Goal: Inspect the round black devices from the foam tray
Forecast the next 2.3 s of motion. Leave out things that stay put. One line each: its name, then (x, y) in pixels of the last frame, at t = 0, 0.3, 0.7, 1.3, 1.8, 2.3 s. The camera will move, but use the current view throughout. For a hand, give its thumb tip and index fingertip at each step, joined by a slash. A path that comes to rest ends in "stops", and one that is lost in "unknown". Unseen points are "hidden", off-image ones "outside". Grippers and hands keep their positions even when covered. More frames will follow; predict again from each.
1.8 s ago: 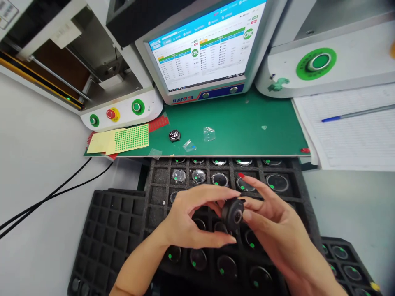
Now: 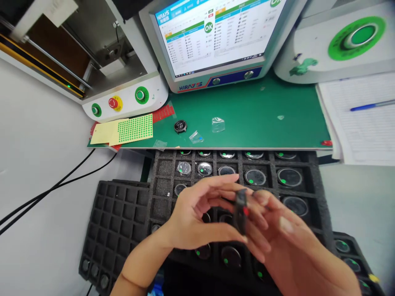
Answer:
round black smartwatch body: (241, 212) (214, 199) (224, 207) (235, 215) (229, 222) (231, 227)
small red sticker: (246, 211) (210, 187) (231, 205) (228, 207) (226, 208) hidden
left hand: (247, 237)/(248, 181) (209, 191)/(226, 193) (230, 208)/(238, 214) (244, 222)/(249, 210) (219, 203)/(240, 219) (222, 201)/(244, 227)
right hand: (269, 212)/(261, 211) (257, 207)/(257, 200) (235, 204)/(220, 188) (237, 201)/(234, 199) (245, 232)/(244, 196) (226, 246)/(254, 205)

